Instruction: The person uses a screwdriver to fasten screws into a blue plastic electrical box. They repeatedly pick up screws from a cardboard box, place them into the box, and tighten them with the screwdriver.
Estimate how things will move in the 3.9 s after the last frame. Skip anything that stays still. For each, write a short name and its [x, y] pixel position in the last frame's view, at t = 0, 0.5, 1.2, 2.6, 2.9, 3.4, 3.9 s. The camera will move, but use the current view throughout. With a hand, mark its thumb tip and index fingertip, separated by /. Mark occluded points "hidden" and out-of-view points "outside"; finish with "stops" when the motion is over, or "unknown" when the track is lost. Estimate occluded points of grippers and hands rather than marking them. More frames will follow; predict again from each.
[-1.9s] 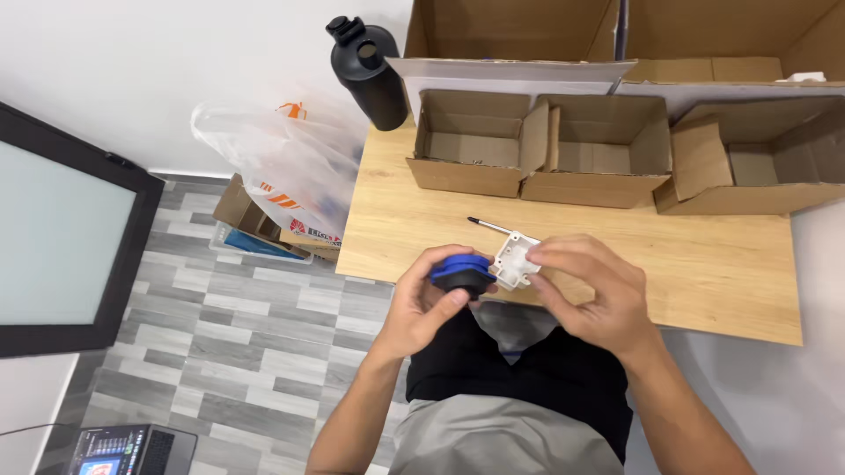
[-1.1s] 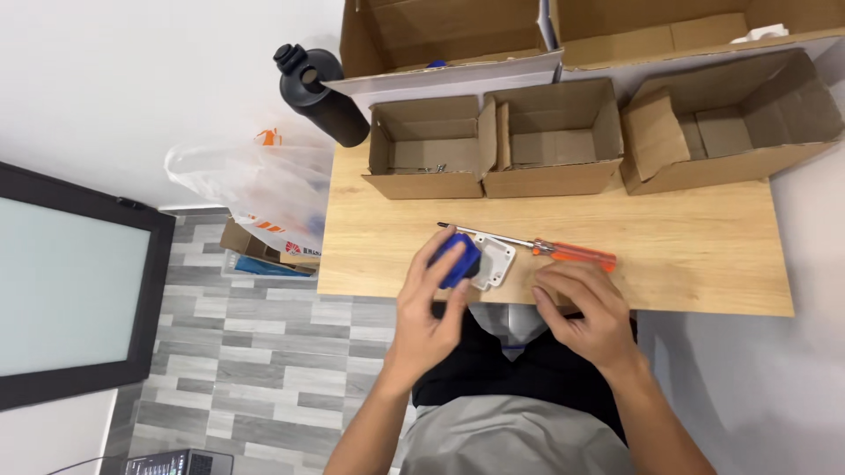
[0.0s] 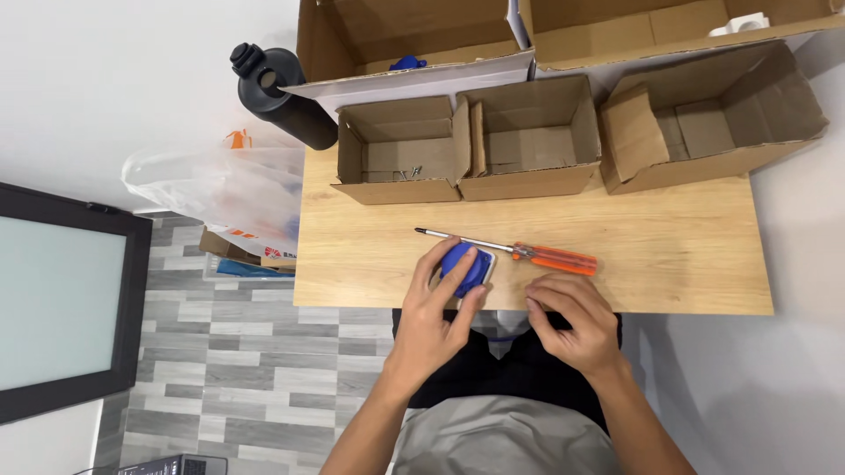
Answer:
white plastic electrical box base: [487, 269] [481, 272] [447, 293] [454, 294] stops
left hand: [482, 287]/[475, 248] [477, 286]/[475, 252] [475, 289]/[464, 248] [471, 316]/[464, 263] [470, 314]/[461, 262] [472, 312]/[462, 259] [463, 307]/[458, 260]
right hand: [525, 295]/[526, 295] [519, 295]/[519, 295] [472, 299]/[485, 254] [518, 180]/[527, 158] [548, 171]/[552, 149] [550, 188]/[561, 171] [561, 172]/[548, 153]

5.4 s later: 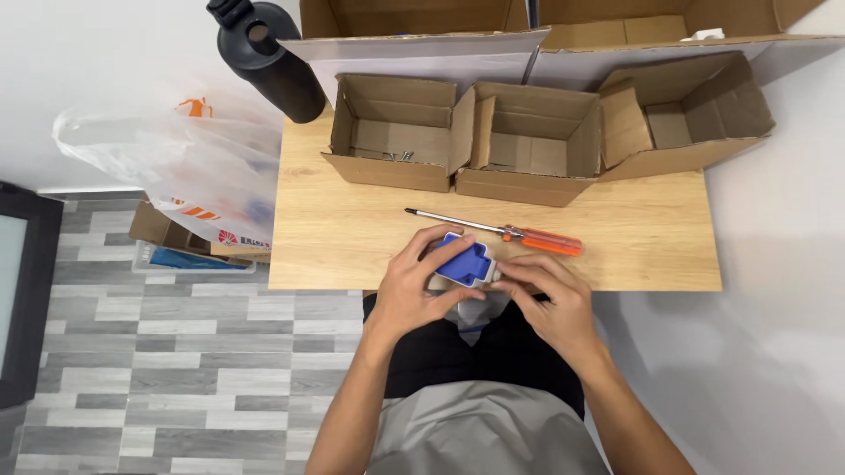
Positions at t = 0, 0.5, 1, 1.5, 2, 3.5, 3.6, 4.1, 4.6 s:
blue plastic socket cover: [463, 263] [481, 314] [507, 357] [456, 256] stops
white plastic electrical box base: [469, 274] [482, 277] [508, 315] [449, 271] [452, 256] stops
orange-handled screwdriver: [502, 230] [502, 230] [502, 230] [500, 234] [502, 235] [471, 185] [468, 186] [579, 185] [563, 266]
small cardboard box of screws: [396, 132] [396, 132] [396, 132] [396, 132] [396, 132] [389, 174] [389, 174] [385, 159] [381, 148]
small silver screw: hidden hidden hidden hidden hidden [373, 171] [373, 171] [418, 153] [419, 259]
left hand: [483, 290]/[474, 235] [492, 318]/[495, 310] [527, 375]/[542, 382] [472, 283]/[461, 231] [413, 195]/[403, 156] [371, 207]/[378, 209] [369, 208]/[378, 210] [379, 204]/[368, 190] [430, 257]/[410, 231]
right hand: [498, 275]/[496, 264] [522, 293]/[509, 284] [507, 275]/[511, 300] [521, 262]/[540, 229] [529, 250]/[537, 231] [492, 194]/[509, 178] [491, 196]/[508, 176] [634, 193]/[656, 183] [622, 264]/[627, 254]

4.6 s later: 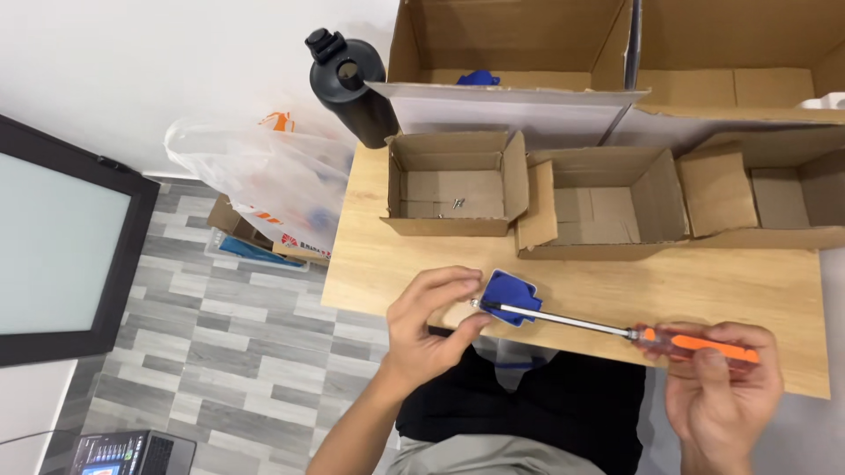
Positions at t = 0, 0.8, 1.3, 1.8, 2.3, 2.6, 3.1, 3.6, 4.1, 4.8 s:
white plastic electrical box base: [508, 302] [508, 302] [508, 302] [508, 302] [512, 314] [513, 315] [504, 325] [504, 323] [505, 321] hidden
orange-handled screwdriver: [631, 334] [620, 352] [614, 355] [652, 380] [686, 357] [641, 337] [580, 326] [567, 315] [553, 312] [550, 312]
small silver screw: [474, 302] [466, 321] [463, 320] [475, 342] [522, 330] [514, 325] hidden hidden hidden hidden
left hand: [489, 313]/[473, 284] [462, 322]/[462, 316] [458, 320]/[464, 317] [470, 341]/[478, 338] [516, 326]/[518, 292] [519, 325]/[517, 290] [538, 350]/[540, 311] [545, 330]/[540, 325] [543, 338]/[544, 307] [532, 320]/[542, 323]
right hand: [704, 348]/[711, 336] [688, 368]/[702, 359] [682, 381]/[703, 364] [730, 422]/[779, 398] [803, 420]/[787, 343] [684, 361]/[693, 314] [573, 368]/[636, 299] [577, 335]/[611, 275] [571, 326]/[575, 281] [550, 345]/[570, 274]

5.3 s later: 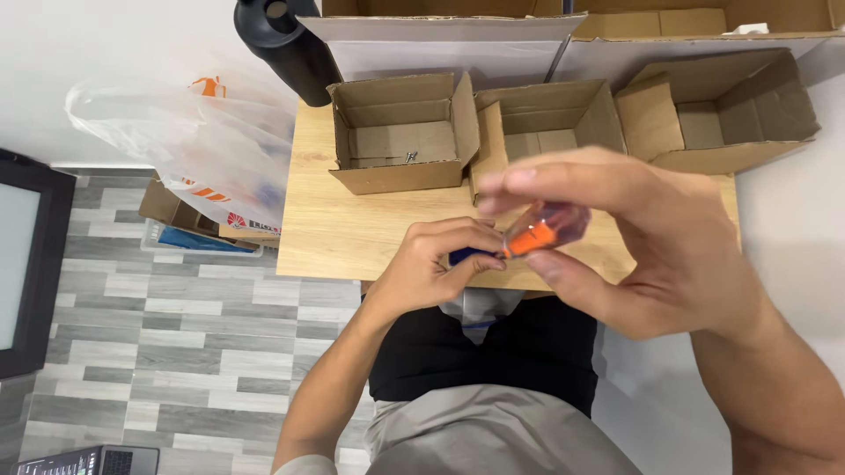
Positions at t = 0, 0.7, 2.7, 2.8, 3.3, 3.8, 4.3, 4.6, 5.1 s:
blue plastic socket cover: [469, 253] [469, 257] [460, 210] [456, 206] [453, 217] stops
orange-handled screwdriver: [526, 239] [513, 236] [607, 332] [617, 349] [690, 353] [500, 138] [630, 167] [641, 132] [600, 105]
small silver screw: [411, 156] [411, 156] [411, 156] [411, 156] [411, 156] [411, 156] [458, 185] [444, 157] [425, 127]
left hand: [501, 257]/[506, 257] [499, 258]/[500, 261] [483, 194]/[481, 183] [476, 188]/[474, 177] [478, 196]/[463, 188] [475, 192]/[458, 183] [427, 201]/[412, 183] [415, 137]/[398, 108] [424, 125]/[420, 110]
right hand: [530, 249]/[518, 182] [527, 243]/[518, 175] [760, 260]/[765, 243] [780, 265]/[775, 249] [799, 236]/[758, 239] [530, 162]/[526, 116] [711, 159]/[683, 132] [733, 117]/[697, 97] [675, 79]/[657, 81]

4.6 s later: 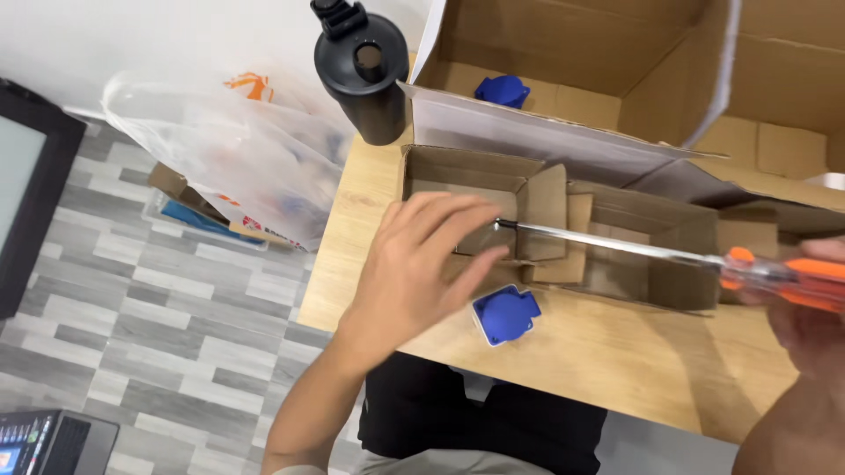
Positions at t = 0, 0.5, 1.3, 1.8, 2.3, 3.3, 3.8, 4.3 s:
blue plastic socket cover: [507, 315] [507, 315] [507, 315] [507, 315] [507, 315] [523, 333] [512, 323] [516, 308]
white plastic electrical box base: [499, 322] [499, 322] [499, 322] [499, 322] [499, 322] [505, 340] [504, 331] [509, 320]
orange-handled screwdriver: [726, 264] [722, 265] [735, 290] [741, 311] [715, 367] [635, 465] outside [626, 454]
small silver screw: [496, 224] [498, 213] [509, 213] [503, 221] [491, 242] hidden hidden hidden
left hand: [500, 247]/[492, 218] [515, 238]/[515, 221] [522, 255]/[524, 214] [517, 259]/[523, 249] [495, 265]/[514, 260] [558, 406]/[562, 386] [527, 392]/[550, 347] [523, 357]/[552, 326]
right hand: outside/[799, 246] [834, 277]/[799, 260] outside/[799, 287] outside/[809, 309] [759, 418]/[813, 381] [622, 463]/[724, 454] outside/[669, 457] [581, 438]/[658, 426]

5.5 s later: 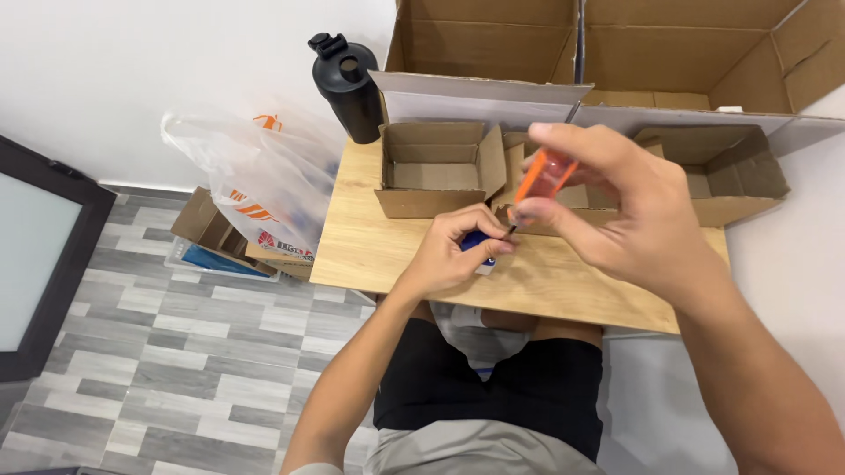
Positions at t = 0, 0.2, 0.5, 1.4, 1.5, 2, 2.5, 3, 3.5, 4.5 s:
orange-handled screwdriver: [531, 195] [527, 198] [525, 197] [518, 197] [518, 200] [514, 199] [524, 199] [517, 203] [524, 200] [515, 214]
left hand: [510, 245]/[506, 246] [498, 233]/[512, 247] [506, 245]/[514, 235] [500, 240]/[505, 241] [501, 243]/[505, 240] [506, 245]/[500, 249] [504, 252]/[514, 243] [501, 245]/[503, 251] [500, 247]/[514, 243] [491, 241]/[509, 262]
right hand: [519, 204]/[533, 135] [529, 197]/[525, 128] [523, 190]/[528, 145] [535, 184]/[522, 118] [535, 189]/[522, 118] [528, 195]/[517, 131] [507, 201]/[515, 140] [520, 206]/[516, 139] [500, 213]/[516, 153] [529, 208]/[509, 153]

